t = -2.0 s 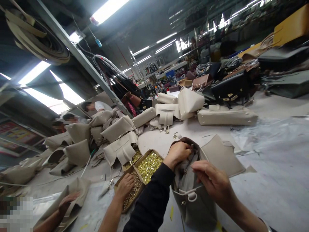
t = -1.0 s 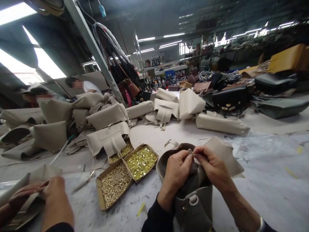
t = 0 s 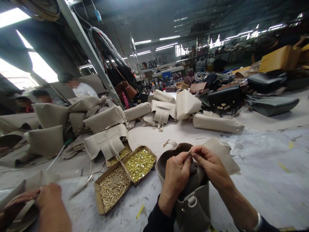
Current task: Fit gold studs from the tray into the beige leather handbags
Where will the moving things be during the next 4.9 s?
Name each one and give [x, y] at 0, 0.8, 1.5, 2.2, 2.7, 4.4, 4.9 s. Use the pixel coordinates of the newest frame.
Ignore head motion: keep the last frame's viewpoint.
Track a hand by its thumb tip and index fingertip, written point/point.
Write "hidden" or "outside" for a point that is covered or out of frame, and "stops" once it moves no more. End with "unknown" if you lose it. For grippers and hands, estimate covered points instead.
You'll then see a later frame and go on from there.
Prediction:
open beige leather handbag: [188, 192] [190, 193] [190, 190] [191, 188] [202, 196] hidden hidden
left hand: [191, 156]/[196, 156] [189, 159]/[194, 160] [177, 152]/[176, 148] [182, 151]/[182, 146] [184, 149]/[178, 153] unknown

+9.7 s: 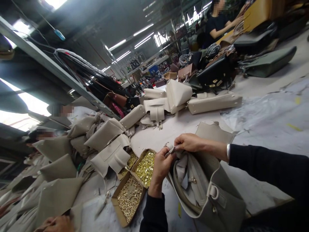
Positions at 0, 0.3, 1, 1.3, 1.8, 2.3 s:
right hand: [176, 149]/[177, 151] [178, 149]/[180, 151] [177, 151]/[178, 152] [176, 149]/[177, 150] [176, 152]/[172, 146] [181, 158]/[183, 162]

